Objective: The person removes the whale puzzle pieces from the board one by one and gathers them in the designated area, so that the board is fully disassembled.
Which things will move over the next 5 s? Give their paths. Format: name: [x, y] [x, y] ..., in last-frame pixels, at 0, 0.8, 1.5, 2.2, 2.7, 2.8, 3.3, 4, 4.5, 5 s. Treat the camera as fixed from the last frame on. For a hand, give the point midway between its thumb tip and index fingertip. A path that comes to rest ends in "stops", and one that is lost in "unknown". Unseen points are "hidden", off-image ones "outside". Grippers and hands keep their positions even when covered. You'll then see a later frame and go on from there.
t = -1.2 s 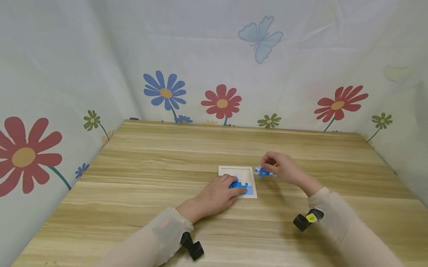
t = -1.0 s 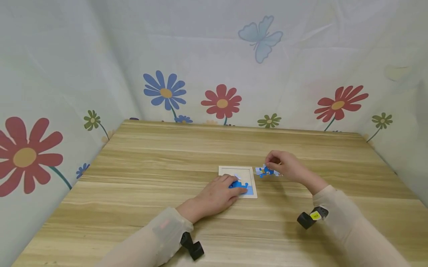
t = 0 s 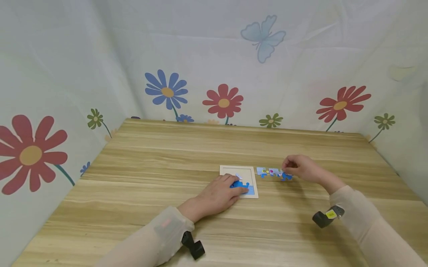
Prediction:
right hand: [276, 169] [282, 176] [282, 177] [279, 170] [270, 166] [269, 165] [258, 163] [239, 170] [234, 173] [234, 172]

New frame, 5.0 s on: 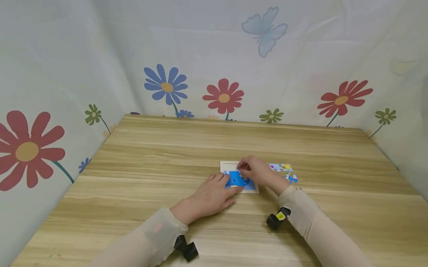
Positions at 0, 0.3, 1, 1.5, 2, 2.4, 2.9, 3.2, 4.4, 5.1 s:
blue whale body center puzzle piece: [237, 176] [237, 175] [239, 172] [252, 168] [260, 170] [267, 173] [277, 179] stops
right hand: [235, 169] [234, 168] [237, 163] [249, 159] [257, 161] [265, 164] [273, 169] [274, 169] [270, 169] [256, 165]

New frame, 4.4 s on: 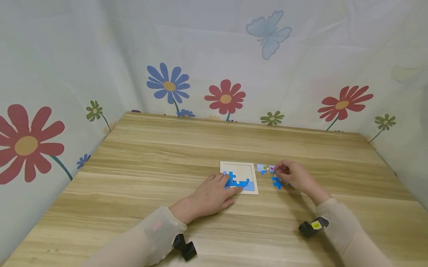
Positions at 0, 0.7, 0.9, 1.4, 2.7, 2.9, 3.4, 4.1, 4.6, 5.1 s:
blue whale head edge puzzle piece: [229, 175] [229, 175] [229, 175] [229, 175] [229, 176] [229, 176] [229, 176] [233, 172] [242, 167] [250, 167]
left hand: [235, 193] [235, 192] [236, 194] [240, 198] stops
right hand: [270, 171] [256, 166] [253, 165] [243, 164] [227, 170] [227, 171] [227, 170] [231, 166] [240, 161] [248, 161]

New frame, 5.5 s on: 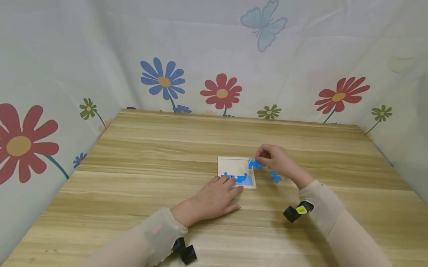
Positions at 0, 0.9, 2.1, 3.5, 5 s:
blue whale head edge puzzle piece: [254, 164] [262, 172] stops
right hand: [252, 158] [260, 167] [258, 168] [258, 164] [242, 175]

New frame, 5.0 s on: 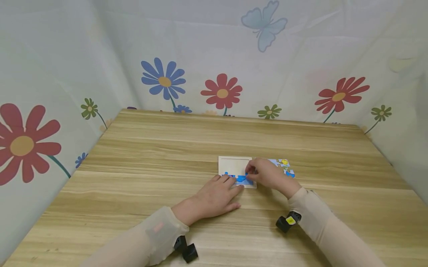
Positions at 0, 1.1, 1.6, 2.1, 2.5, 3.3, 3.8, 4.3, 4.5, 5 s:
light blue corner puzzle piece: [247, 179] [248, 179] [251, 175] [261, 172] [270, 174] [286, 176] [292, 180] [294, 183] stops
right hand: [242, 174] [244, 172] [247, 168] [255, 166] [263, 167] [280, 169] [284, 172] [286, 176] stops

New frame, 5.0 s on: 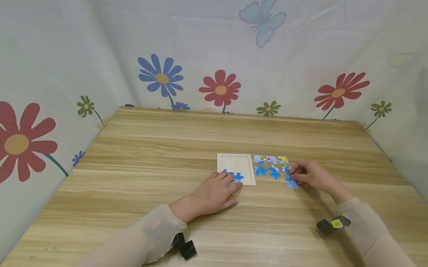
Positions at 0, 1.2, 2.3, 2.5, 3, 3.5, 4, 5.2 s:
blue whale belly edge puzzle piece: [238, 177] [238, 177] [238, 177] [238, 177] [236, 176] [236, 177] [236, 177] [248, 168]
right hand: [285, 175] [272, 165] [251, 165] [245, 166] [236, 172] [236, 173] [234, 171] [247, 162]

